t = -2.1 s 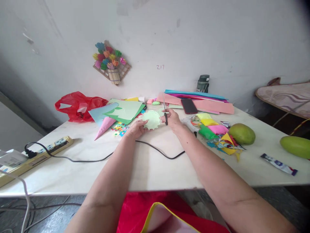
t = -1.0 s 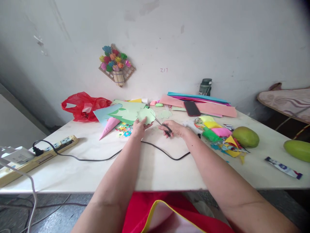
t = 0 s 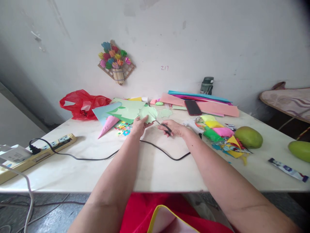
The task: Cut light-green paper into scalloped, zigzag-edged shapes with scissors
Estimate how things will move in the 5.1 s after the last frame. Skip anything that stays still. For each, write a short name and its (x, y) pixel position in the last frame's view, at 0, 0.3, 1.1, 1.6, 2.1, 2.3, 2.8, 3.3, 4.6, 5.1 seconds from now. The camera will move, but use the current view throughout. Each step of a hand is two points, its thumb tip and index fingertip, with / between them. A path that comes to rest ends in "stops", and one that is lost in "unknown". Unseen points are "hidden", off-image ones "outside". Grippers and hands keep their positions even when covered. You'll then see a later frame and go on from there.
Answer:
light-green scalloped paper cutout: (148, 114) (148, 114) (148, 114) (148, 114) (148, 115) (148, 115) (149, 118) (149, 125) stops
left hand: (149, 116)/(146, 115) (149, 116)/(147, 115) (149, 116)/(147, 114) (149, 116)/(146, 114) (149, 117)/(147, 116) (149, 117)/(147, 115) (146, 119)/(145, 116) (152, 123)/(151, 122) stops
right hand: (157, 127)/(162, 130) (157, 128)/(162, 130) (157, 129)/(162, 129) (157, 128)/(161, 128) (157, 126)/(160, 125) (157, 125)/(161, 125) (161, 128)/(163, 126) (161, 131)/(161, 127) stops

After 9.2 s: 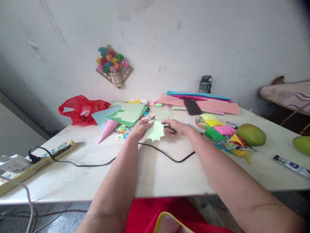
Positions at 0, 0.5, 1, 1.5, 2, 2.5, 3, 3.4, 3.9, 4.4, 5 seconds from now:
black-handled scissors: (164, 126) (164, 126) (164, 126) (164, 126) (163, 126) (169, 118) (164, 119) (162, 120) (168, 125) (167, 128) (167, 130)
left hand: (154, 122)/(153, 124) (154, 122)/(152, 124) (153, 123)/(153, 124) (153, 122)/(152, 124) (154, 121)/(154, 122) (155, 123)/(153, 123) (160, 129)/(158, 128) (153, 121)/(150, 120) (153, 124)/(147, 122) (153, 125)/(151, 125) (153, 122)/(149, 127)
right hand: (162, 133)/(159, 127) (161, 132)/(159, 128) (163, 131)/(159, 128) (161, 131)/(160, 128) (158, 131)/(159, 127) (164, 123)/(166, 121) (164, 128)/(162, 122) (160, 128)/(160, 120) (166, 129)/(172, 131) (167, 133)/(171, 134) (166, 135)/(171, 136)

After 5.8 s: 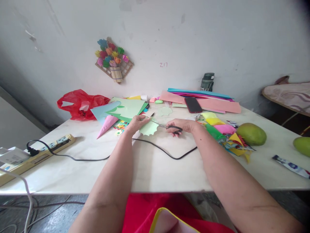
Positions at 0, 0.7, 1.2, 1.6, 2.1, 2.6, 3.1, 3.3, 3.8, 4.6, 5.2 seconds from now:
left hand: (152, 119)/(149, 122) (152, 119)/(149, 122) (151, 118)/(149, 122) (150, 116)/(150, 119) (148, 114)/(150, 115) (150, 119)/(147, 112) (151, 124)/(150, 124) (151, 123)/(151, 124) (153, 123)/(153, 125) stops
right hand: (166, 132)/(171, 133) (166, 132)/(171, 132) (166, 132)/(170, 132) (166, 131)/(167, 130) (166, 130)/(167, 130) (166, 129)/(166, 129) (166, 129)/(166, 128) (164, 132)/(166, 130) (163, 133)/(163, 128) stops

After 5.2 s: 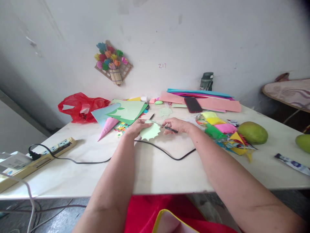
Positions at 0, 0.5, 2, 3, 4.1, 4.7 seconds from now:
black-handled scissors: (164, 126) (164, 126) (164, 126) (164, 125) (167, 117) (167, 115)
right hand: (163, 134)/(161, 129) (163, 134)/(160, 128) (162, 132)/(161, 128) (162, 131)/(160, 126) (163, 123)/(165, 121) (165, 123)/(162, 116)

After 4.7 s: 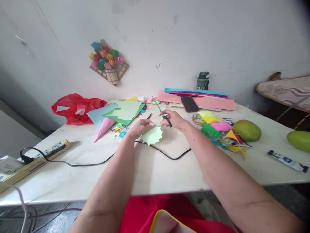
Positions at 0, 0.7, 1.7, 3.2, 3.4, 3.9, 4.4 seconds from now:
black-handled scissors: (164, 115) (164, 115) (166, 111) (164, 118) (162, 119) (160, 122) (159, 122)
light-green scalloped paper cutout: (152, 135) (152, 135) (153, 123) (144, 114) stops
left hand: (155, 126)/(155, 126) (156, 127)/(156, 127) (152, 123)/(150, 121) (146, 116)/(145, 115) stops
right hand: (162, 123)/(159, 116) (162, 123)/(158, 112) (158, 116)/(161, 107) (159, 118)/(163, 123) (158, 123)/(163, 126) (156, 127)/(161, 129) (155, 127)/(161, 129)

